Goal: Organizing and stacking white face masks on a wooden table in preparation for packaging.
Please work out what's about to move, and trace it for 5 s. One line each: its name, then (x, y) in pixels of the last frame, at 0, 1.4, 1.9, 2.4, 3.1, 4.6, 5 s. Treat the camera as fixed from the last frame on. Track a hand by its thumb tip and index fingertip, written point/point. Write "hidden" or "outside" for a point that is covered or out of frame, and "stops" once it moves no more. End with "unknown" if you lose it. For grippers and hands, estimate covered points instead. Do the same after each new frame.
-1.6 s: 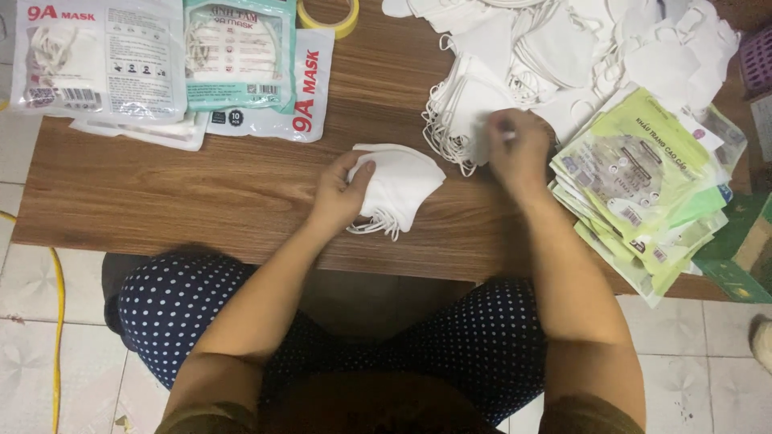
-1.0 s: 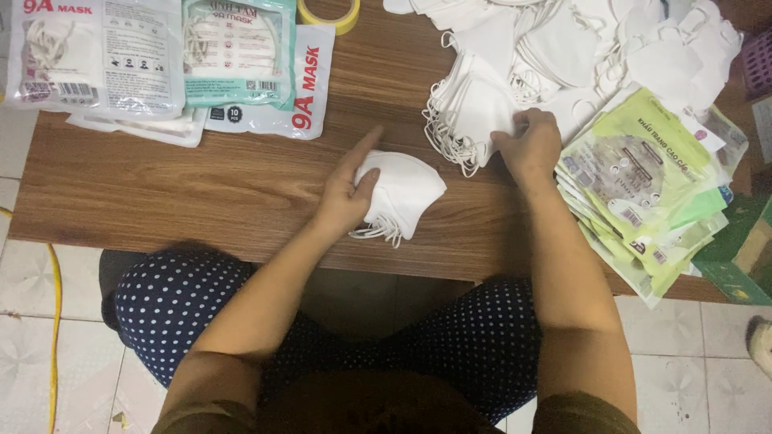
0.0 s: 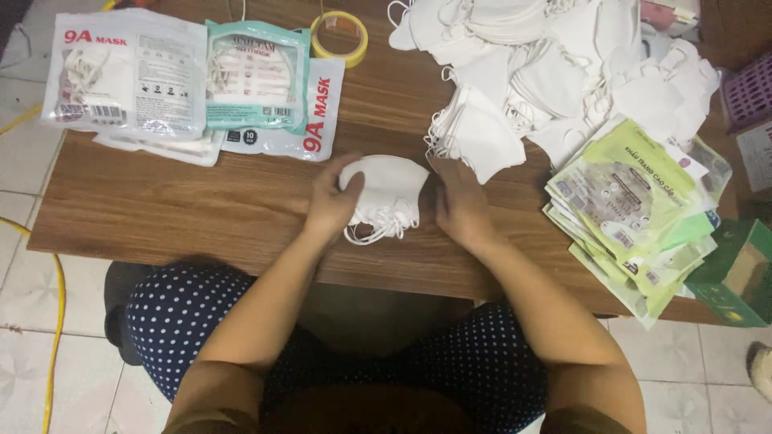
stack of white face masks: (386, 193) (405, 199) (403, 200) (404, 206) (389, 196) (378, 221) (377, 219)
left hand: (362, 176)/(360, 154) (376, 181)/(381, 156) (385, 171)/(400, 184) (389, 213)/(391, 196) (395, 181)/(375, 160) (362, 169)/(377, 181) (359, 166)/(377, 180)
right hand: (440, 188)/(430, 160) (408, 214)/(411, 200) (422, 196)/(409, 181) (406, 233)/(417, 166) (378, 217)/(398, 188) (402, 223)/(396, 204) (409, 212)/(406, 169)

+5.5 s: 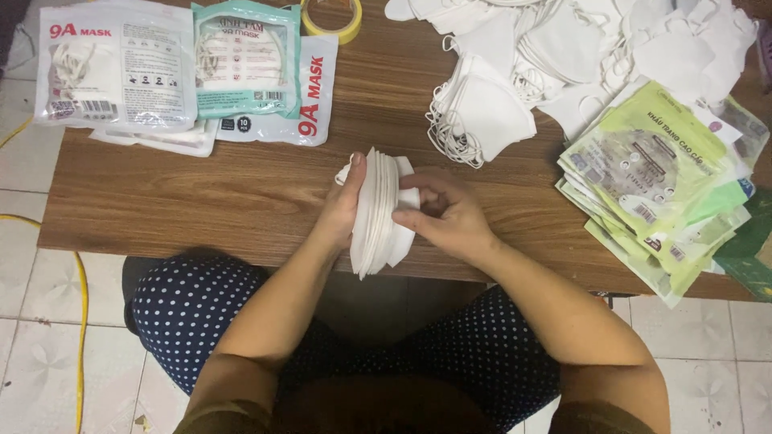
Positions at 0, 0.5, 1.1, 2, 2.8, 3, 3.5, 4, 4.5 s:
right hand: (398, 215)/(402, 182) (403, 213)/(405, 173) (407, 207)/(403, 176) (411, 203)/(408, 159) (410, 196)/(399, 167) (398, 211)/(396, 172) (411, 195)/(401, 168) (406, 205)/(404, 156) (401, 203)/(406, 162)

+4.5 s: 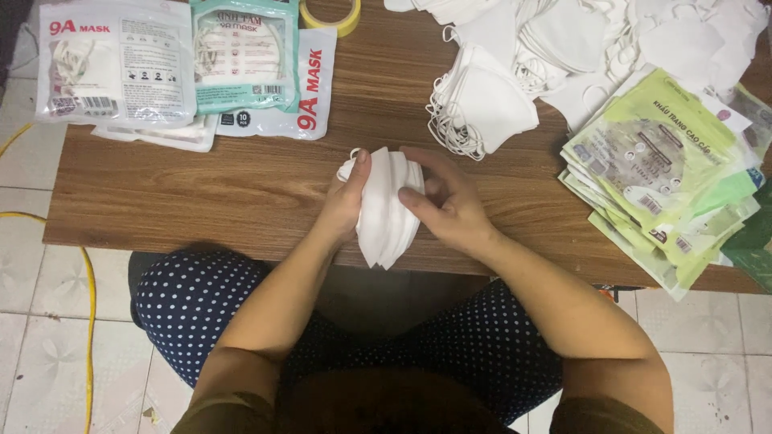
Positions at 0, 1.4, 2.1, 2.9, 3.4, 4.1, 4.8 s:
stack of white face masks: (387, 205) (415, 179) (398, 175) (409, 178) (404, 170) (398, 181) (402, 193)
left hand: (362, 152)/(382, 171) (385, 194)/(390, 167) (382, 198)/(379, 171) (384, 202)/(385, 170) (381, 199)/(379, 174) (392, 198)/(384, 177) (391, 205)/(384, 184)
right hand: (401, 194)/(406, 154) (403, 186)/(419, 167) (411, 190)/(423, 169) (419, 193)/(437, 167) (420, 184)/(427, 152) (405, 189)/(420, 170) (412, 193)/(421, 161)

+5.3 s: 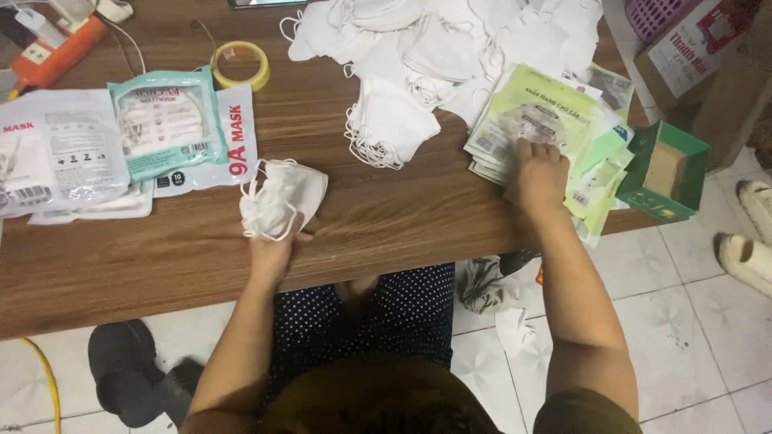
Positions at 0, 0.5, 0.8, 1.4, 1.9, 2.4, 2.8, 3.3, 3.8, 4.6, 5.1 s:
stack of white face masks: (283, 199) (258, 206) (258, 212) (185, 243) (305, 263) (433, 242) (452, 229) (426, 222) (419, 218) (337, 233) (306, 250)
light green mask pouch: (534, 124) (525, 135) (515, 145) (364, 229) (306, 217) (308, 232) (301, 237) (278, 237) (280, 232) (266, 237) (295, 248)
left hand: (301, 216)/(290, 214) (280, 225)/(276, 217) (281, 230)/(277, 222) (224, 254)/(219, 244) (304, 293)/(309, 286) (351, 232)/(339, 209) (347, 231)/(330, 198) (337, 251)/(328, 210) (324, 253)/(322, 242) (292, 224)/(290, 220) (343, 241)/(340, 220)
right hand: (524, 172)/(519, 148) (500, 177)/(510, 152) (478, 199)/(484, 165) (336, 235)/(325, 217) (357, 251)/(338, 235) (449, 250)/(453, 229) (462, 237)/(458, 215) (445, 221)/(431, 209) (436, 218)/(427, 206) (347, 234)/(352, 221) (337, 243)/(334, 243)

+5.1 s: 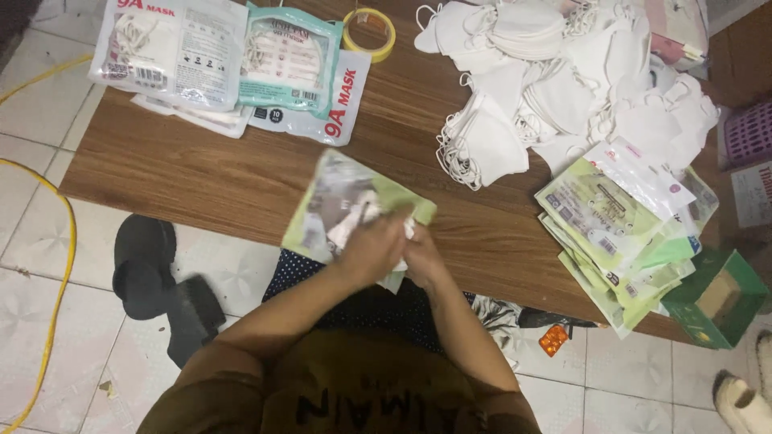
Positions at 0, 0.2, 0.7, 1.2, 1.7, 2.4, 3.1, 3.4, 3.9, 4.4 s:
stack of white face masks: (365, 225) (355, 221) (362, 246) (259, 64) (258, 58) stops
light green mask pouch: (356, 219) (365, 222) (376, 244) (265, 55) stops
white folded face mask: hidden hidden (500, 150) (500, 150) (500, 150) (493, 148) (478, 178) (431, 218) stops
left hand: (405, 231)/(409, 209) (419, 256)/(436, 231) (345, 246)/(344, 231) (246, 69)/(205, 94) (389, 204)/(377, 172) (396, 204)/(393, 178) (396, 197)/(392, 178) (404, 199)/(412, 193) (396, 196)/(408, 193) (401, 195)/(408, 198)
right hand: (393, 229)/(389, 227) (397, 226)/(395, 221) (412, 208)/(416, 187) (486, 205)/(490, 195) (494, 161)/(513, 146) (487, 168)/(502, 157) (480, 186)/(488, 172) (426, 224)/(428, 215) (490, 152)/(502, 139) (486, 156)/(503, 142)

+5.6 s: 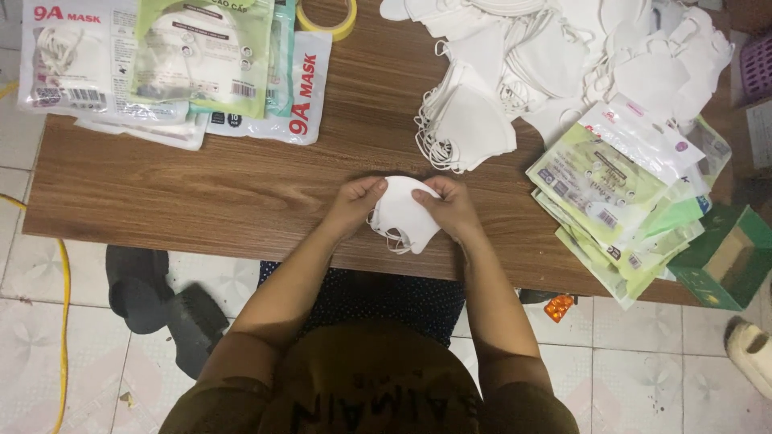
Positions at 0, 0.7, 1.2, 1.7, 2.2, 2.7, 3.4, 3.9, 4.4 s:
white folded face mask: (478, 128) (478, 128) (478, 128) (474, 129) (438, 203) (404, 212) (410, 211) stops
right hand: (412, 195)/(417, 194) (472, 134)/(483, 132) (476, 130)/(496, 111) (498, 121)/(498, 111) (454, 172)/(454, 168) (414, 190)/(418, 187) (432, 176)/(434, 173) (475, 130)/(497, 108) (485, 124)/(487, 114)

